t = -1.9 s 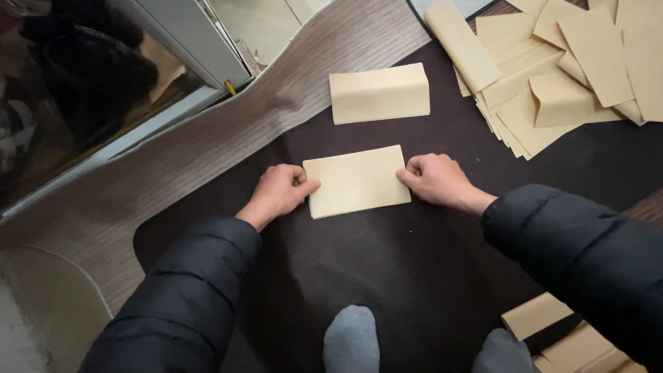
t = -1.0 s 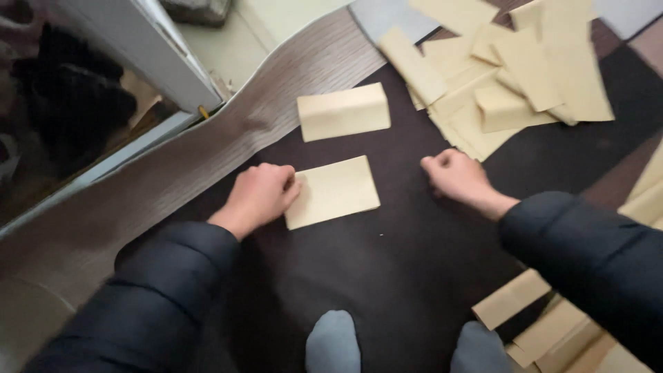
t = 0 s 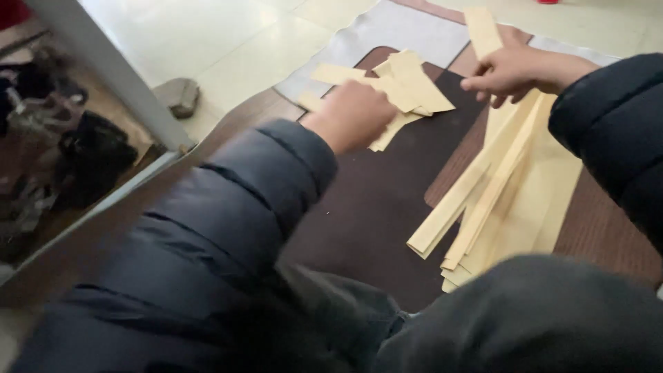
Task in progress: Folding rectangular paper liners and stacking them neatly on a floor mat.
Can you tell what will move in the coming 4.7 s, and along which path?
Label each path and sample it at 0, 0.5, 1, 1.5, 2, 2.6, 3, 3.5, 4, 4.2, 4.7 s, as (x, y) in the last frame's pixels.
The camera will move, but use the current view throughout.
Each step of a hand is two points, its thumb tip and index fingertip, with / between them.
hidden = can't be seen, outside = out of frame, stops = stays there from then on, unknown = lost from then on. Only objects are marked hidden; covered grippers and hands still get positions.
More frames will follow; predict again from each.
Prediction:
lightly creased tan paper liner: (401, 136) (401, 136) (397, 134) (379, 194) (378, 213) (390, 223) (393, 224) (365, 190) (354, 183) (356, 182) (342, 174)
left hand: (375, 117)/(368, 117) (339, 203)/(336, 200) (350, 212)/(347, 213) (361, 236)/(363, 214) (361, 242)/(353, 233) (368, 208)/(378, 187) (367, 207)/(368, 208) (348, 188)/(341, 183) (332, 184)/(331, 187) (328, 181)/(330, 183) (314, 177)/(316, 180)
right hand: (468, 84)/(481, 86) (414, 145)/(421, 134) (394, 159)/(395, 137) (370, 229)/(362, 205) (400, 223)/(404, 183) (407, 214)/(408, 208) (408, 222)/(405, 213) (396, 182)/(395, 179) (374, 181)/(375, 180) (378, 178)/(378, 176) (398, 154)/(387, 158)

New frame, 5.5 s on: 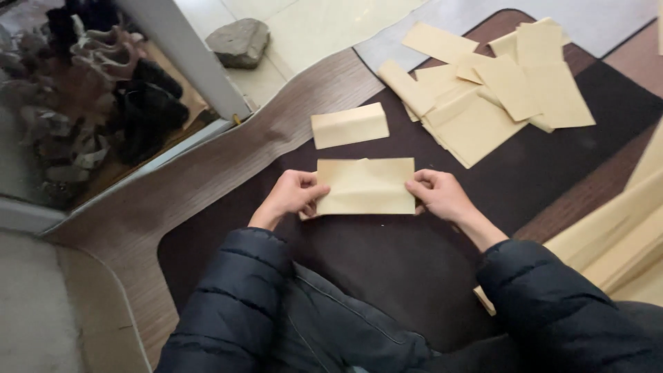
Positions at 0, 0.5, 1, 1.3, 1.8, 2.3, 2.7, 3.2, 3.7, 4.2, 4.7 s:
lightly creased tan paper liner: (366, 186) (329, 183) (327, 185) (327, 181) (334, 187) stops
tan paper liner with lengthwise fold: (350, 125) (350, 125) (350, 125) (350, 125) (350, 125) (350, 125) (353, 123) (397, 169) (398, 196) (419, 186) (441, 191)
left hand: (328, 188)/(319, 196) (301, 198)/(294, 203) (302, 203)/(291, 201) (324, 193)/(327, 186) (324, 201)/(323, 195) (322, 138)/(313, 148) (332, 129)/(314, 128) (368, 164)/(363, 150) (363, 185)/(357, 183) (388, 205)/(383, 182) (410, 208)/(408, 193)
right hand: (408, 184)/(411, 184) (366, 177)/(377, 183) (364, 181)/(379, 190) (361, 182)/(376, 186) (414, 212)/(420, 215) (414, 195)/(417, 196) (417, 187)/(422, 183) (456, 153)/(443, 147) (433, 179)/(428, 165) (457, 191)/(455, 162) (483, 201)/(483, 180)

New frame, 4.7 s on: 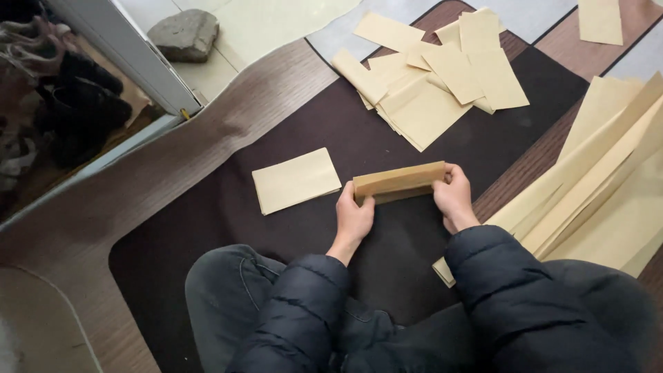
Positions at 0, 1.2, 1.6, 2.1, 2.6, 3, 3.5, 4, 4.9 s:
tan paper liner with lengthwise fold: (400, 181) (360, 166) (406, 174) (391, 188) (366, 196) (360, 185) (354, 180) (357, 181) (331, 166)
left hand: (370, 199)/(367, 185) (324, 178)/(316, 157) (370, 202)/(352, 179) (374, 193)/(363, 161) (322, 202)/(330, 198) (321, 186)/(317, 168) (317, 184)/(319, 168) (314, 179)/(322, 173) (285, 168)/(281, 176)
right hand: (439, 187)/(438, 168) (405, 162)/(406, 148) (416, 161)/(417, 155) (395, 166)/(395, 166) (391, 183)/(390, 174) (394, 174)/(389, 166) (393, 174)/(385, 166) (399, 166)/(383, 167) (371, 158)/(371, 167)

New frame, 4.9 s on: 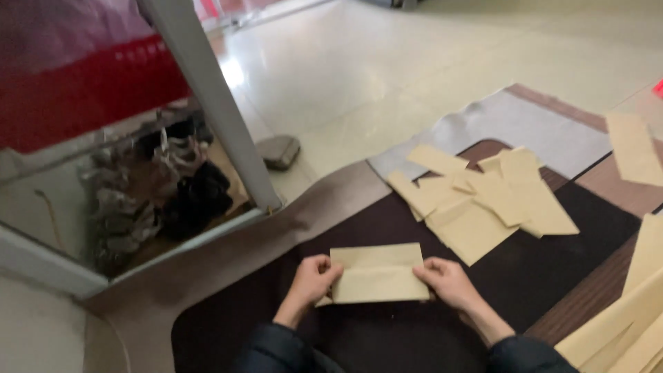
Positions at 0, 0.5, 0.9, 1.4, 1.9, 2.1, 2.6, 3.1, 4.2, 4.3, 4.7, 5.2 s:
tan paper liner with lengthwise fold: (379, 274) (349, 279) (348, 287) (346, 291) (346, 291) (347, 290) (349, 285) stops
flat tan paper liner: hidden hidden hidden hidden hidden hidden hidden hidden (491, 264) (492, 262) (477, 286) (474, 285)
left hand: (338, 270)/(333, 278) (312, 285)/(308, 288) (309, 290)/(308, 294) (312, 294)/(304, 294) (307, 296)/(305, 301) (306, 293)/(300, 290) (342, 319)/(346, 254) (358, 309)/(337, 248) (422, 344)/(429, 328) (422, 342)/(427, 327) (417, 341)/(420, 328) (413, 340)/(415, 329)
right hand: (418, 271)/(417, 279) (382, 267)/(390, 278) (380, 277)/(388, 286) (379, 284)/(389, 292) (389, 290)/(382, 287) (398, 289)/(393, 282) (399, 295)/(395, 290) (415, 291)/(411, 285) (479, 288)/(484, 292) (490, 289)/(496, 293) (479, 316)/(489, 314) (483, 311)/(481, 309)

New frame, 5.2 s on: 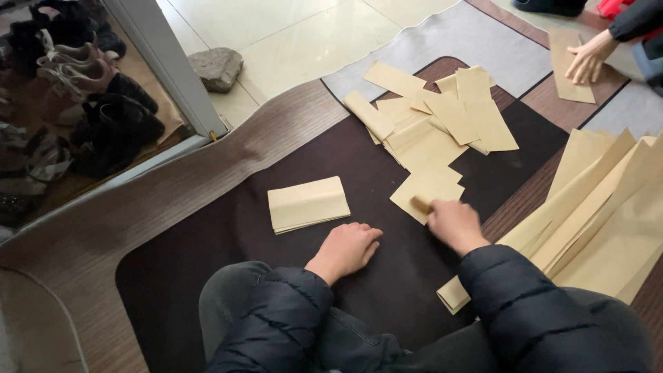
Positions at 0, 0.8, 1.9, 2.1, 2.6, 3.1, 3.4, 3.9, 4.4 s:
flat tan paper liner: (429, 193) (348, 212) (297, 193) (297, 194) (295, 192) (308, 204) stops
flat tan paper liner: (423, 194) (423, 194) (423, 194) (423, 194) (423, 194) (423, 194) (435, 192) (424, 208) (430, 209)
left hand: (373, 243)/(375, 234) (312, 204)/(305, 203) (274, 205)/(269, 210) (274, 206)/(270, 208) (277, 195)/(274, 180) (314, 219)/(318, 208) (313, 221)/(314, 214) (344, 243)/(350, 233) (354, 236)/(358, 227)
right hand: (435, 215)/(433, 214) (389, 214)/(390, 222) (340, 199)/(347, 206) (340, 199)/(348, 206) (338, 200)/(352, 199) (363, 198)/(374, 193) (408, 228)/(417, 210) (432, 211)/(463, 193) (453, 209)/(461, 206)

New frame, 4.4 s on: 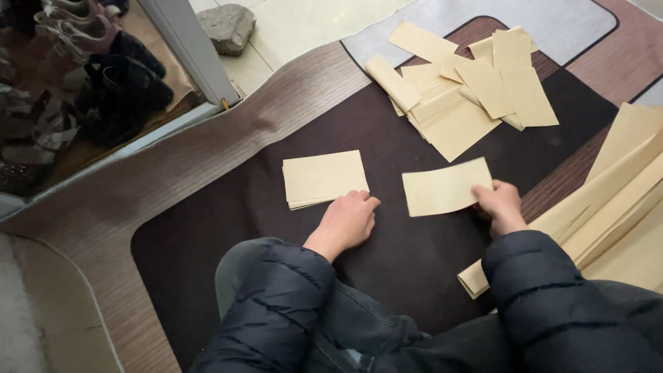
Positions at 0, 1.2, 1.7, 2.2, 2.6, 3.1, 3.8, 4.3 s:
flat tan paper liner: (448, 188) (363, 158) (362, 166) (340, 172) (320, 171) (322, 176) stops
left hand: (369, 215)/(373, 206) (314, 171)/(313, 164) (327, 164)/(322, 151) (300, 170)/(297, 168) (281, 176)/(281, 179) (288, 180)/(272, 166) (322, 210)/(322, 145) (358, 208)/(370, 174)
right hand: (473, 189)/(482, 186) (397, 177)/(398, 178) (410, 166)/(403, 162) (377, 168)/(382, 169) (354, 167)/(365, 171) (358, 175)/(369, 176) (385, 177)/(381, 179) (412, 189)/(418, 174)

